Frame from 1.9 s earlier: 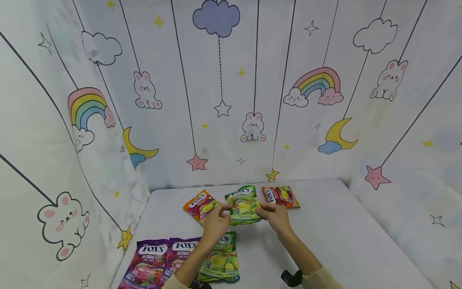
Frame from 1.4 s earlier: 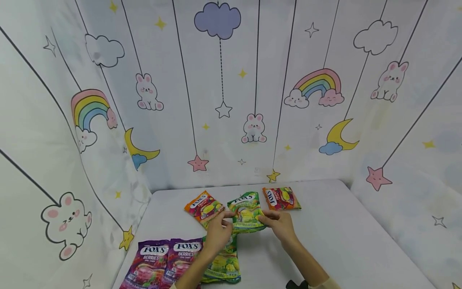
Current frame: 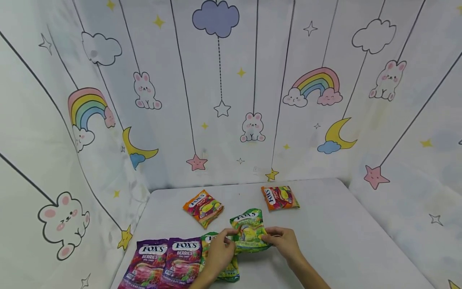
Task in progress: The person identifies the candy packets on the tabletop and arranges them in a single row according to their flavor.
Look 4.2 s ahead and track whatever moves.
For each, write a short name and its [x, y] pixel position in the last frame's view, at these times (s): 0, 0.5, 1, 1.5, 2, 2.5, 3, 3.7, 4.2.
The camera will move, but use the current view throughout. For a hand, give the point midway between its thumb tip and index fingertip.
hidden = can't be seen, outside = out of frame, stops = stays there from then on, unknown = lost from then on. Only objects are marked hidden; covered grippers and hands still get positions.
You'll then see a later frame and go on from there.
green Fox's candy packet: [249, 231] [251, 237] [252, 244] [253, 249] stops
left hand: [237, 238] [238, 244] [240, 251] [240, 255] [242, 257] [243, 257] [242, 257] [241, 252] [241, 251]
right hand: [264, 235] [266, 242] [267, 250] [267, 255] [269, 257] [270, 255] [271, 258] [270, 241] [257, 228]

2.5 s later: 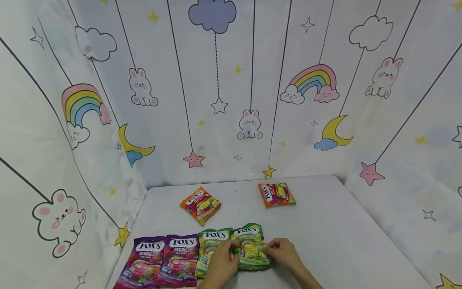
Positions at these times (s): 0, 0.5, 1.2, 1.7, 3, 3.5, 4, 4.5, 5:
left hand: [240, 253] [240, 254] [238, 248] [238, 247] [211, 224] [201, 220] [194, 216] [190, 214] [186, 216]
right hand: [267, 252] [268, 254] [266, 238] [254, 224] [232, 211] [226, 209] [221, 207] stops

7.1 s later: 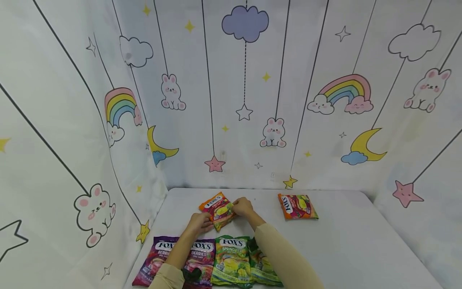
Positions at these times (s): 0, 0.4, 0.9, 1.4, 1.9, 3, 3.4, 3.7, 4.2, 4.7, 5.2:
orange Fox's Fruits candy packet: [218, 211] [218, 211] [218, 211] [218, 210] [220, 206] [229, 200] [235, 199] [238, 198] [247, 200] [254, 202] [263, 205]
left hand: [211, 217] [210, 216] [211, 215] [212, 213] [212, 210] [219, 204] [224, 202] [227, 201] [236, 202] [243, 204] [251, 207]
right hand: [234, 208] [233, 210] [233, 209] [233, 208] [235, 205] [243, 199] [248, 199] [252, 198] [262, 200] [271, 203] [279, 206]

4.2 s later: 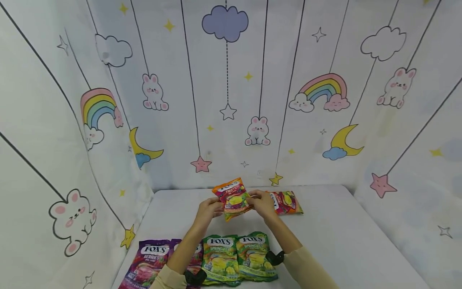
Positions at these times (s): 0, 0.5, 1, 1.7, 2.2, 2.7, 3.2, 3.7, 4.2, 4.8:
orange Fox's Fruits candy packet: [233, 198] [240, 200] [248, 202] [258, 209] [264, 213] [269, 220] [274, 228] [280, 235] [284, 243] [287, 252]
left hand: [222, 201] [230, 202] [237, 205] [247, 209] [252, 214] [257, 221] [263, 230] [269, 237] [274, 245] [279, 253]
right hand: [248, 198] [257, 200] [264, 203] [275, 210] [281, 216] [286, 223] [292, 231] [297, 238] [302, 248] [306, 257]

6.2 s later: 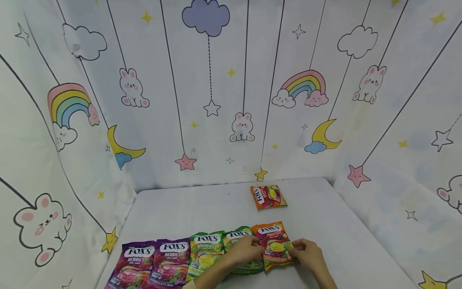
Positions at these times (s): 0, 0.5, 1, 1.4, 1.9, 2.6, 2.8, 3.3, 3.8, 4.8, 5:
left hand: [264, 247] [266, 237] [266, 224] [268, 216] [264, 213] [266, 208] [265, 207] [264, 205] [262, 205] [262, 202] [261, 199]
right hand: [292, 250] [291, 236] [284, 207] [278, 194] [276, 188] [275, 185] [276, 186] [275, 187] [277, 189] [279, 184] [280, 183]

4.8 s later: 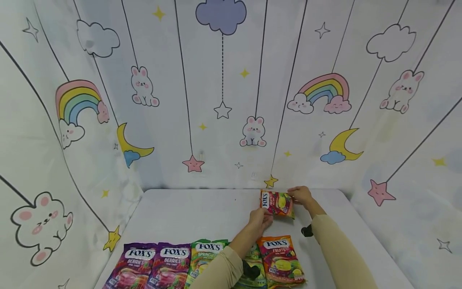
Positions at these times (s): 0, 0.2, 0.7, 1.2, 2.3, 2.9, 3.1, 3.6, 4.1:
orange Fox's Fruits candy packet: [276, 203] [277, 201] [277, 199] [278, 195] [283, 198] [291, 202] [295, 205] [306, 215] [315, 227]
left hand: [270, 212] [270, 209] [269, 205] [267, 200] [270, 193] [277, 194] [280, 196] [291, 204] [298, 216]
right hand: [291, 193] [291, 192] [294, 190] [297, 189] [306, 199] [314, 206] [317, 211] [330, 223] [338, 237]

